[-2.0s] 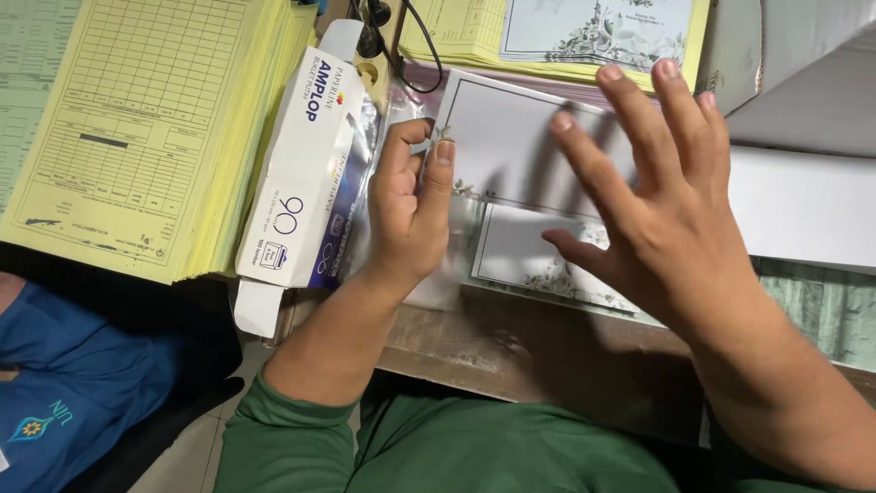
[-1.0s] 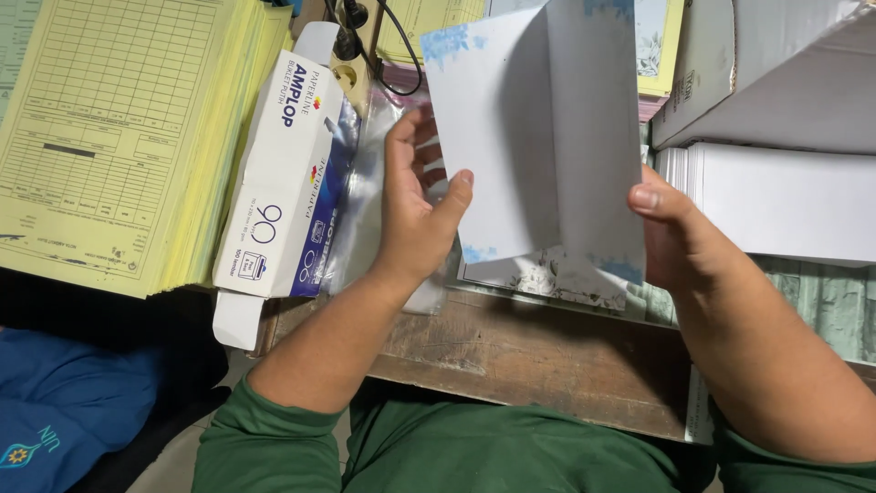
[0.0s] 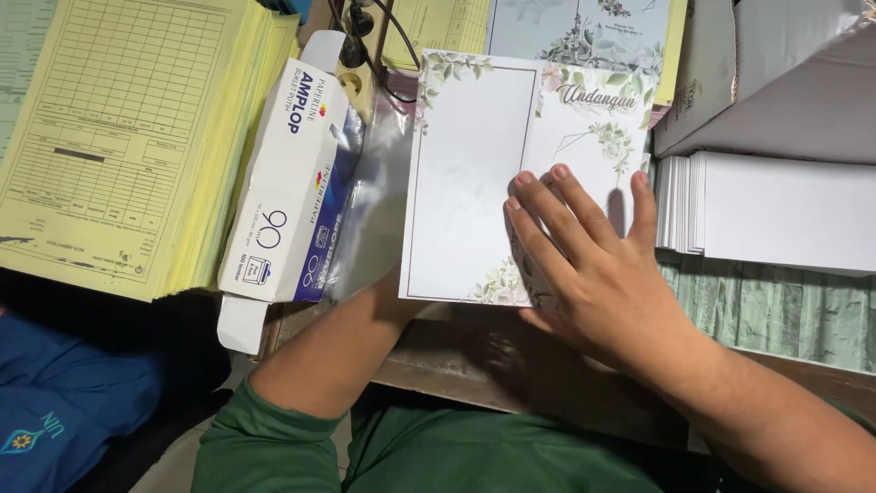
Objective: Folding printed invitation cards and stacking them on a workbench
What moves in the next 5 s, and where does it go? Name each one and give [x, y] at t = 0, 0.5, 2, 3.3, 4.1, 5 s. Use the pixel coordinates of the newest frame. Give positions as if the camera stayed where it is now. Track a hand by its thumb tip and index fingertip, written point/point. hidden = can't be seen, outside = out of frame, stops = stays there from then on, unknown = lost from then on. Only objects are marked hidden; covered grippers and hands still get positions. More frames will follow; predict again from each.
floral invitation card: [527, 181] [553, 206] hidden hidden hidden hidden
stack of floral invitation cards: [564, 218] [564, 218] [564, 218] [564, 218] [564, 218] [550, 231]
left hand: [470, 193]/[468, 140] [469, 195]/[464, 131] [529, 316]/[561, 260] [532, 308]/[552, 251] [532, 307]/[549, 252] [514, 218]/[469, 145]
right hand: [515, 308]/[511, 208] [557, 294]/[520, 235] [568, 174]/[556, 139] [558, 161]/[557, 134] [560, 174]/[554, 138] [587, 190]/[587, 154]

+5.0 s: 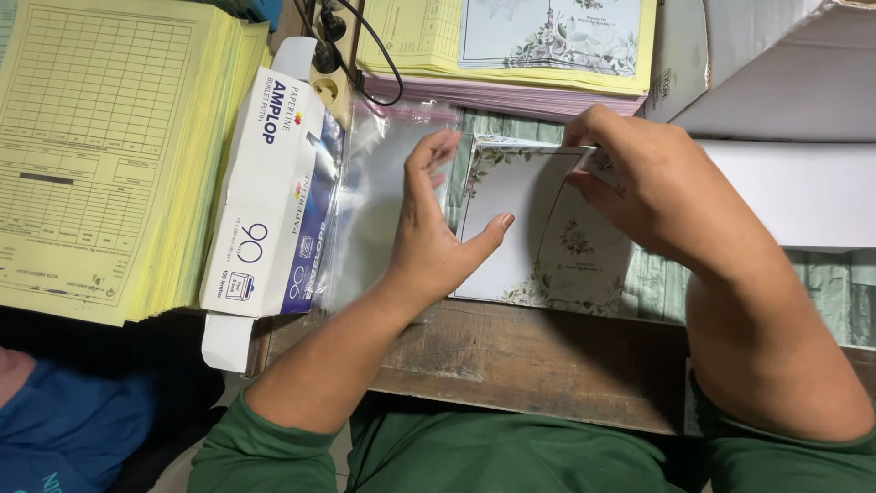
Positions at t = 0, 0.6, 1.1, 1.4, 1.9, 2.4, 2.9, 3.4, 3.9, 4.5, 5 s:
stack of floral invitation cards: [545, 226] [568, 193] [595, 228] [585, 222] [505, 157] [387, 97] [392, 106] [407, 114] [386, 110] [517, 148] [526, 159]
floral invitation card: hidden [556, 166] [556, 166] [556, 166] [556, 166] [556, 166] [544, 240] [549, 248] [542, 289] hidden hidden
left hand: [505, 214]/[455, 143] [486, 203]/[481, 183] [513, 229]/[505, 198] [504, 233]/[497, 201] [426, 177]/[383, 92] [354, 148]/[264, 98] [365, 150]/[289, 102] [380, 145]/[333, 102] [358, 146]/[291, 97] [459, 229]/[454, 152] [472, 230]/[467, 165]
right hand: [576, 182]/[574, 145] [637, 216]/[664, 177] [626, 246]/[655, 216] [617, 238]/[642, 204] [698, 120]/[622, 109] [528, 223]/[558, 118] [527, 242]/[566, 150] [536, 244]/[574, 158] [598, 214]/[589, 204] [606, 167]/[634, 91] [615, 160]/[629, 145]

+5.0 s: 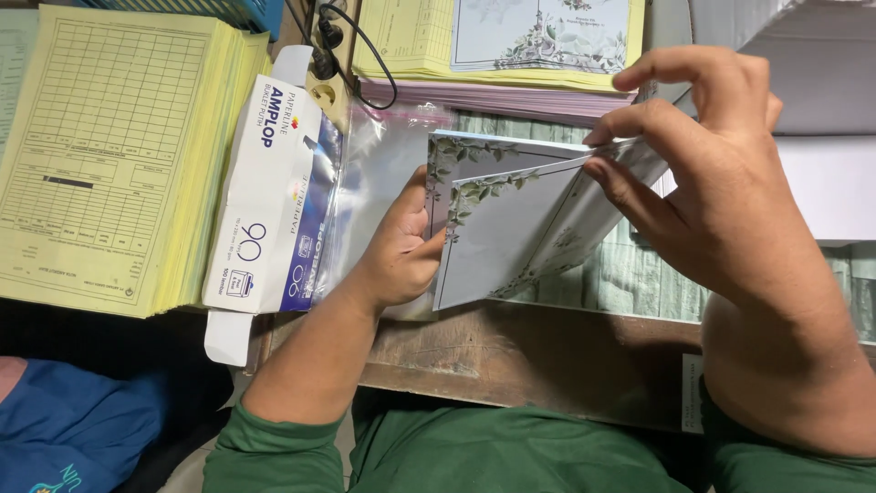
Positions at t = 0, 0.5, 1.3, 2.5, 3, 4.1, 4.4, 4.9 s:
stack of floral invitation cards: [513, 157] [543, 205] [579, 198] [574, 203] [570, 189] [570, 178] [556, 171] [540, 212]
left hand: [460, 226]/[455, 163] [482, 224]/[462, 175] [488, 234]/[463, 198] [490, 225]/[472, 194] [483, 217]/[474, 190] [480, 201]/[475, 177] [475, 207]/[461, 179] [482, 217]/[458, 173]
right hand: [587, 154]/[599, 139] [596, 171]/[608, 155] [622, 221]/[653, 191] [610, 245]/[653, 199] [612, 242]/[662, 174] [617, 221]/[655, 163] [615, 221]/[643, 186] [590, 238]/[628, 173]

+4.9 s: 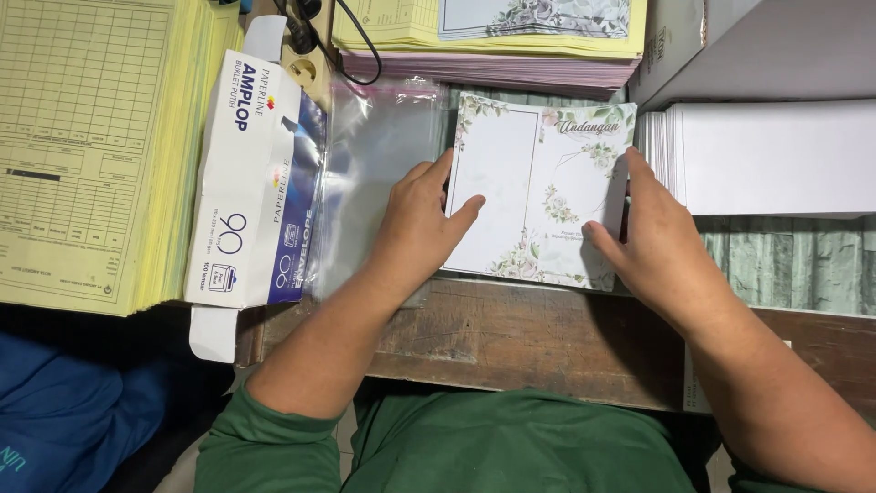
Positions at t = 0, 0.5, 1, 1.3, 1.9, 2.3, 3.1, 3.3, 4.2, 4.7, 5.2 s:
stack of floral invitation cards: [537, 192] [536, 192] [573, 164] [571, 156] [568, 159] [568, 150] [539, 178] [533, 186] [535, 192] stops
left hand: [475, 199]/[449, 153] [474, 193]/[447, 159] [449, 179]/[443, 169] [464, 188]/[449, 144] [464, 183]/[466, 155] [466, 187]/[466, 158] [469, 201]/[453, 150] [471, 205]/[456, 158] [461, 193]/[445, 163] [469, 196]/[449, 161] [472, 198]/[448, 157]
right hand: [590, 218]/[630, 148] [587, 221]/[616, 161] [632, 199]/[711, 121] [640, 194]/[688, 163] [633, 194]/[648, 162] [618, 200]/[635, 169] [594, 226]/[612, 170] [589, 232]/[599, 170] [606, 215]/[636, 161] [587, 242]/[607, 179] [566, 262]/[596, 193]

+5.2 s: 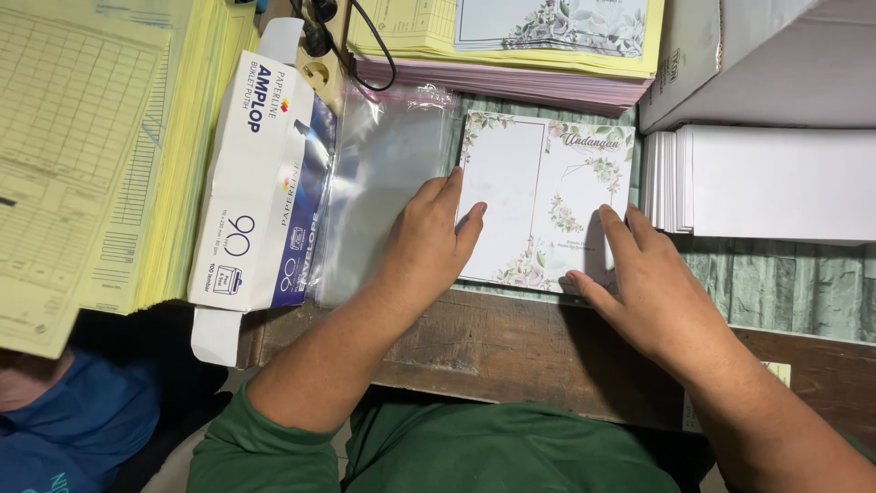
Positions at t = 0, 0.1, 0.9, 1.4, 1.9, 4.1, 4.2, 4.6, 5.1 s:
folded floral invitation card: hidden hidden hidden hidden hidden hidden [807, 258] [684, 217] [677, 222]
clear plastic sleeve: hidden hidden hidden hidden hidden hidden [748, 267] [669, 212] [645, 222]
left hand: [480, 209]/[457, 167] [481, 210]/[461, 169] [514, 285]/[473, 175] [502, 298]/[479, 173] [504, 299]/[472, 172] [529, 287]/[530, 193] [506, 295]/[528, 177] [483, 197]/[501, 175] [505, 224]/[467, 179]
right hand: [571, 277]/[603, 210] [571, 276]/[603, 209] [558, 252]/[588, 196] [526, 161]/[524, 114] [521, 168]/[520, 116] unknown

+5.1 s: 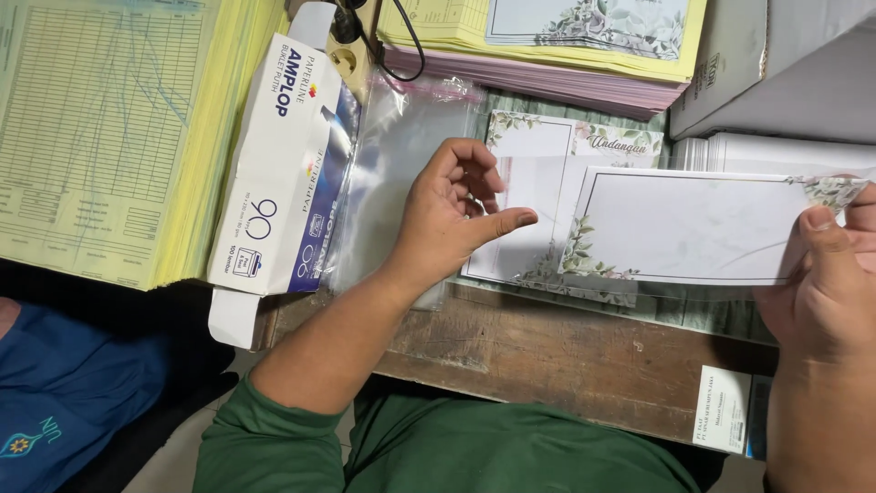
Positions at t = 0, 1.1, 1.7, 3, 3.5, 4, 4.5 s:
folded floral invitation card: [705, 227] [669, 230] [654, 226] [453, 71] [695, 242] [713, 243] [717, 327]
clear plastic sleeve: [671, 226] [660, 228] [647, 223] [621, 228] [645, 267] [620, 202] hidden
left hand: [531, 219]/[495, 170] [540, 228]/[538, 206] [532, 213]/[527, 214] [403, 181]/[353, 131] [535, 246]/[541, 216] [572, 320]/[594, 209] [619, 327]/[663, 268]
right hand: [810, 206]/[837, 170] [780, 209]/[802, 189] [772, 212]/[800, 194] [728, 230]/[766, 165] [758, 259]/[704, 240] [806, 250]/[736, 202] [804, 304]/[693, 281]

